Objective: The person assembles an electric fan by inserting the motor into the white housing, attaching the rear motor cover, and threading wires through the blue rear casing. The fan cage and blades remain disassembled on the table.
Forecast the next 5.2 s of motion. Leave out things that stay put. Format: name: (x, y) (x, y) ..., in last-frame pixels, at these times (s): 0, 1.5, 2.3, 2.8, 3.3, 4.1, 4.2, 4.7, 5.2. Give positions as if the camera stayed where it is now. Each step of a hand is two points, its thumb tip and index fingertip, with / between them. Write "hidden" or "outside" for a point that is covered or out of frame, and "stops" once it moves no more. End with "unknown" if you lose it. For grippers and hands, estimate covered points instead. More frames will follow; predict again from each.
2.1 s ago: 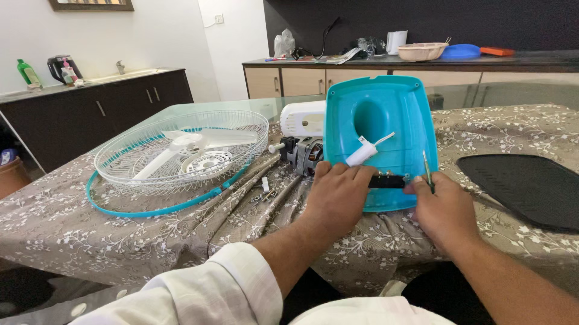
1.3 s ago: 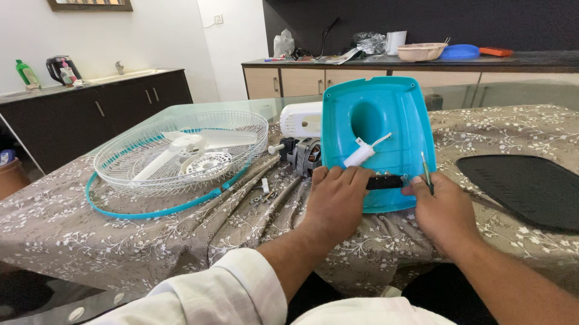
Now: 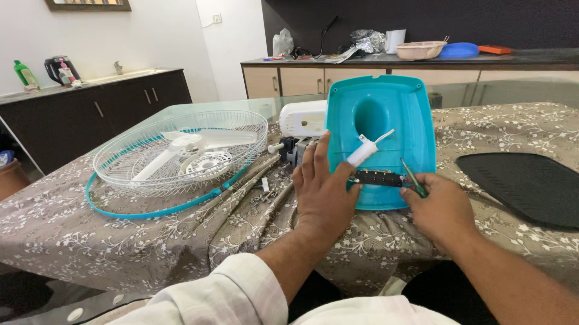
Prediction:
right hand: (403, 191)/(408, 188) (399, 191)/(408, 193) (400, 190)/(410, 191) (401, 189)/(410, 192) (400, 186)/(408, 190) (398, 190)/(413, 175) (396, 191)/(411, 171) (401, 184)/(411, 166) (399, 188)/(414, 188)

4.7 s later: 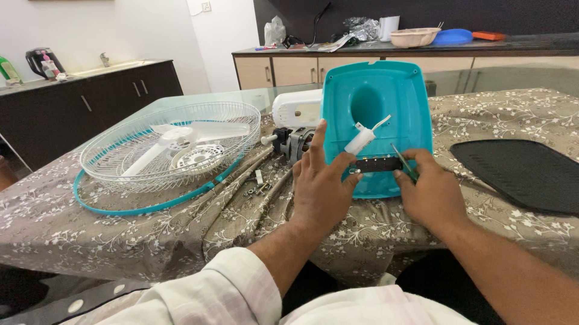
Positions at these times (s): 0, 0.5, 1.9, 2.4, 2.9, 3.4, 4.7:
black switch block with white buttons: (376, 164) (379, 160) (360, 175) (256, 132) (180, 153) (166, 164) (166, 164)
green-handled screwdriver: (404, 164) (407, 166) (390, 180) (399, 175) (398, 176) (397, 176) (370, 140)
left hand: (358, 180)/(353, 159) (354, 175)/(349, 162) (344, 183)/(341, 171) (261, 144)/(250, 140) (195, 150)/(182, 153) (225, 147)/(203, 144) (351, 152)/(334, 152)
right hand: (396, 173)/(406, 155) (394, 177)/(409, 176) (378, 191)/(390, 194) (384, 176)/(398, 176) (382, 177)/(394, 182) (382, 176)/(395, 182) (376, 156)/(373, 143)

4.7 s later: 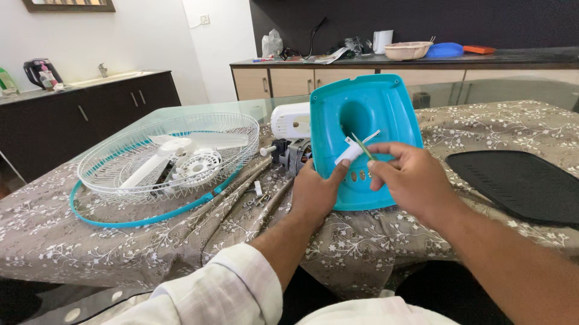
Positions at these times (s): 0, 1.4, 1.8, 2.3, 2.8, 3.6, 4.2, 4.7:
green-handled screwdriver: (366, 152) (363, 145) (367, 145) (363, 143) (368, 146) (352, 134) (365, 124) (378, 146)
right hand: (373, 167)/(369, 155) (370, 146)/(370, 151) (367, 156)/(375, 145) (368, 145)/(379, 147) (364, 155)/(371, 144) (347, 142)/(356, 144) (366, 134)/(366, 142) (370, 153)/(375, 143)

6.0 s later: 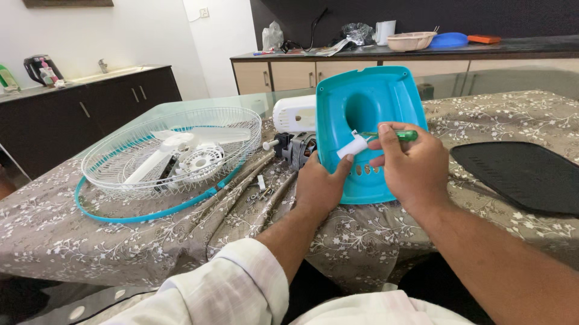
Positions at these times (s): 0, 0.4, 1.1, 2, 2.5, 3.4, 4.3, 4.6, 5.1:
white cylindrical capacitor: (352, 148) (352, 148) (352, 147) (350, 147) (346, 149) (347, 150) (348, 159) (355, 159) (364, 165)
green-handled screwdriver: (391, 135) (387, 134) (382, 139) (397, 127) (368, 126) (372, 122) (378, 146) (385, 148) (413, 153)
left hand: (352, 158)/(331, 157) (352, 158)/(330, 157) (350, 157)/(330, 156) (349, 157)/(330, 158) (347, 156)/(330, 158) (347, 156)/(331, 157) (355, 164)/(316, 124) (360, 171)/(350, 151) (368, 173)/(356, 158)
right hand: (383, 128)/(381, 130) (383, 119)/(372, 130) (371, 143)/(369, 133) (375, 119)/(379, 126) (348, 138)/(360, 126) (354, 138)/(366, 120) (357, 158)/(371, 141) (363, 159)/(376, 144) (393, 163)/(409, 146)

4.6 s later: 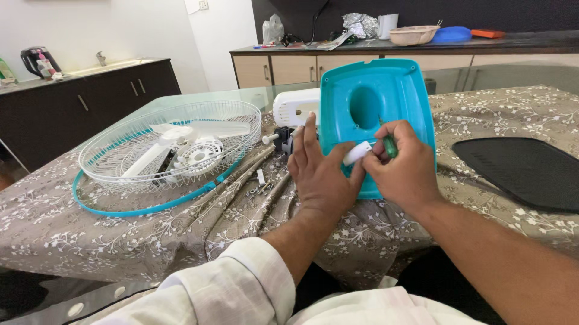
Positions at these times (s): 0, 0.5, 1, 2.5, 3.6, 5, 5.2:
white cylindrical capacitor: (357, 153) (366, 159) (376, 185) (375, 187) (377, 197) (231, 178) (225, 186)
green-handled screwdriver: (388, 142) (417, 147) (411, 162) (407, 164) (413, 159) (399, 162) (363, 184)
left hand: (362, 165)/(352, 145) (370, 167)/(358, 152) (383, 190)/(379, 165) (254, 182)/(254, 180) (374, 211)/(373, 181) (244, 166)/(233, 155) (306, 169)/(292, 146)
right hand: (366, 153)/(379, 137) (396, 156)/(413, 139) (392, 173)/(403, 157) (393, 165)/(399, 158) (402, 160)/(412, 150) (387, 171)/(397, 155) (365, 197)/(370, 169)

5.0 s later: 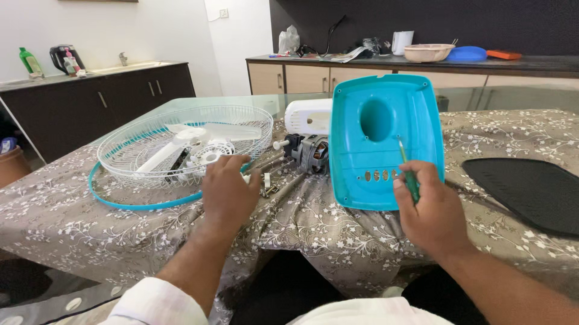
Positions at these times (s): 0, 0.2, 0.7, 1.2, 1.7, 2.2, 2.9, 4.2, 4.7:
teal plastic fan base: (386, 142) (386, 142) (386, 142) (386, 142) (386, 142) (387, 142) (427, 136) (533, 129) (534, 145)
green-handled screwdriver: (409, 174) (373, 194) (328, 182) (250, 177) (254, 181) stops
left hand: (257, 170)/(247, 158) (317, 176)/(305, 153) (299, 176)/(295, 184) (240, 182)/(233, 185) (253, 190)/(230, 183) (318, 185)/(303, 172) (380, 169)/(392, 167) (363, 186)/(362, 190) (345, 149)/(351, 164)
right hand: (397, 183)/(407, 168) (374, 206)/(380, 179) (362, 219)/(380, 196) (363, 208)/(383, 204) (366, 205)/(383, 206) (370, 204)/(386, 207) (389, 188)/(406, 159) (539, 148)/(572, 135) (426, 202)/(441, 192)

